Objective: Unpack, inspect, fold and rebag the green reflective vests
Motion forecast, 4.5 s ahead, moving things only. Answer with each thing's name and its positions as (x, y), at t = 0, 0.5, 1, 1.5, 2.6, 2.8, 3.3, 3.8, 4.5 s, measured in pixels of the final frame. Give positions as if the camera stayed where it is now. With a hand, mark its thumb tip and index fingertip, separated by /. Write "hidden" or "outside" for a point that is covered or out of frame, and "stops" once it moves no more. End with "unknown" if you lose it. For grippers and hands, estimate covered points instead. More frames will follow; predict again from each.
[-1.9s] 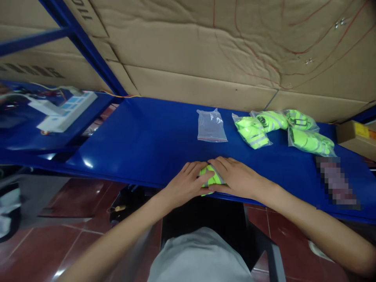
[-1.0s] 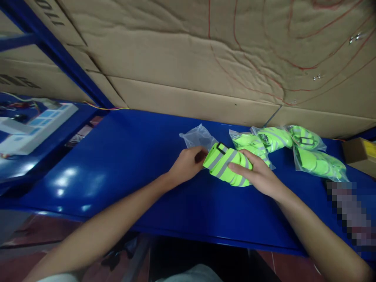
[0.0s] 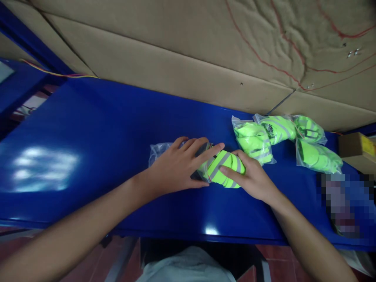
green reflective vest: (225, 168) (223, 174) (219, 175) (216, 179) (197, 172) (202, 173) (208, 165) (198, 187) (196, 195)
clear zip bag: (176, 161) (179, 169) (184, 170) (187, 173) (194, 170) (198, 171) (212, 160) (200, 182) (197, 190)
left hand: (207, 179)/(222, 145) (214, 197)/(234, 164) (215, 194)/(218, 153) (218, 193)/(220, 157) (213, 190)/(211, 140) (210, 184)/(204, 149) (220, 176)/(212, 149) (216, 157)/(215, 158) (220, 168)/(213, 159)
right hand: (220, 168)/(226, 163) (216, 176)/(224, 159) (213, 174)/(218, 160) (221, 180)/(216, 164) (214, 176)/(206, 161) (218, 173)/(215, 161) (228, 171)/(234, 146) (235, 165)/(236, 163) (227, 168)/(229, 168)

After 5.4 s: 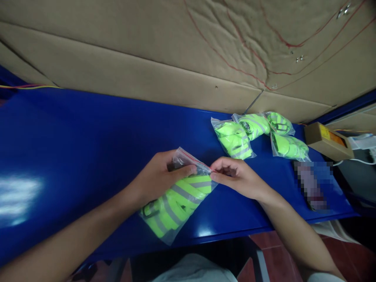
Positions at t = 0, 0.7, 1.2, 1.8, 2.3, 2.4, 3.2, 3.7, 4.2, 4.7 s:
green reflective vest: (177, 202) (176, 190) (177, 193) (179, 197) (181, 202) (181, 206) (181, 213) (182, 216) (182, 222) (181, 224)
clear zip bag: (179, 197) (178, 185) (179, 187) (180, 192) (181, 196) (182, 200) (182, 207) (183, 211) (184, 217) (184, 218)
left hand: (201, 166)/(198, 166) (194, 156)/(190, 155) (196, 159)/(192, 159) (199, 164)/(196, 162) (202, 167)/(198, 166) (203, 169)/(200, 169) (206, 175)/(204, 159) (207, 179)/(206, 161) (209, 194)/(215, 168) (209, 197)/(198, 153)
right hand: (210, 175)/(211, 175) (214, 166)/(216, 169) (214, 166)/(218, 170) (212, 170)/(216, 173) (210, 171)/(213, 175) (209, 172)/(213, 176) (206, 174)/(210, 177) (203, 176)/(207, 179) (201, 178)/(205, 181) (199, 175)/(202, 180)

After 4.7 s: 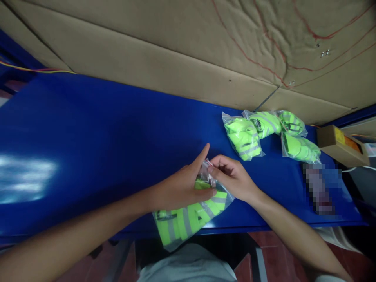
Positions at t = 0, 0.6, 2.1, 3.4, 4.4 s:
green reflective vest: (189, 213) (194, 210) (190, 132) (104, 94) (104, 94)
clear zip bag: (192, 208) (198, 205) (193, 130) (106, 94) (106, 94)
green reflective vest: (243, 137) (243, 137) (243, 137) (221, 145) (220, 167)
clear zip bag: (243, 136) (243, 136) (243, 136) (218, 144) (217, 166)
left hand: (217, 190)/(206, 147) (214, 182)/(205, 189) (186, 134)/(180, 119) (192, 133)/(187, 122) (206, 150)/(203, 159)
right hand: (208, 168)/(210, 173) (214, 165)/(216, 169) (236, 148)/(236, 134) (232, 151)/(228, 139) (227, 160)/(220, 158)

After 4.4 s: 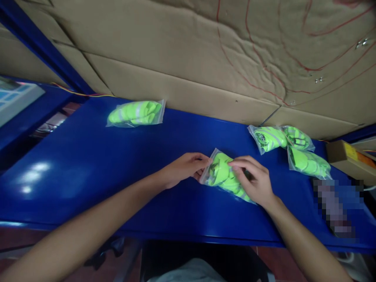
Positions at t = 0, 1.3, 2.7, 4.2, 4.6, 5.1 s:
green reflective vest: (228, 175) (230, 167) (219, 150) (217, 154) (222, 154) (234, 154)
clear zip bag: (226, 175) (229, 169) (219, 151) (218, 155) (225, 158) (235, 154)
left hand: (216, 159)/(213, 168) (213, 153)/(207, 159) (222, 181)/(219, 181) (220, 183)/(218, 189) (219, 186)/(211, 194) (210, 159)/(204, 143)
right hand: (235, 169)/(228, 167) (223, 189)/(218, 185) (224, 176)/(222, 177) (230, 176)/(229, 178) (251, 161)/(250, 162) (256, 150)/(256, 153)

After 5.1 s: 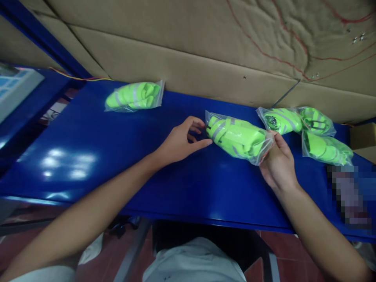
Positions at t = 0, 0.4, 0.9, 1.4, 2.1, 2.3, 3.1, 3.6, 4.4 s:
green reflective vest: (238, 138) (231, 135) (228, 134) (232, 143) (251, 125) (230, 140) (228, 160) stops
clear zip bag: (240, 139) (234, 135) (231, 134) (235, 144) (140, 56) (155, 73) (171, 88) stops
green reflective vest in clear bag: (280, 120) (280, 120) (280, 120) (280, 120) (280, 120) (280, 120) (277, 123) (265, 130) (229, 150)
left hand: (212, 144)/(206, 128) (210, 138)/(208, 128) (207, 135)/(206, 122) (206, 134)/(207, 127) (107, 58)/(104, 68) (126, 68)/(106, 69) (181, 112)/(177, 97) (212, 136)/(211, 134) (210, 151)/(215, 135)
right hand: (264, 134)/(263, 138) (256, 135)/(259, 138) (246, 146)/(244, 137) (239, 158)/(237, 150) (269, 132)/(269, 137) (250, 138)/(248, 137) (270, 133)/(285, 120) unknown

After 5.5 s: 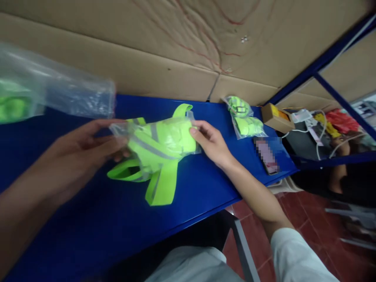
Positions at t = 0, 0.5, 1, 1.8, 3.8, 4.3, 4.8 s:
green reflective vest in clear bag: (160, 141) (179, 140) (174, 154) (173, 149) (188, 135) (172, 133) (176, 140)
left hand: (135, 139)/(134, 129) (154, 161)/(157, 159) (165, 173)/(157, 184) (170, 181)/(170, 184) (144, 149)/(146, 165) (145, 154)/(154, 152) (141, 159)/(144, 151)
right hand: (191, 129)/(191, 125) (206, 120)/(204, 120) (182, 156)/(185, 151) (178, 171)/(179, 173) (205, 129)/(187, 131) unknown

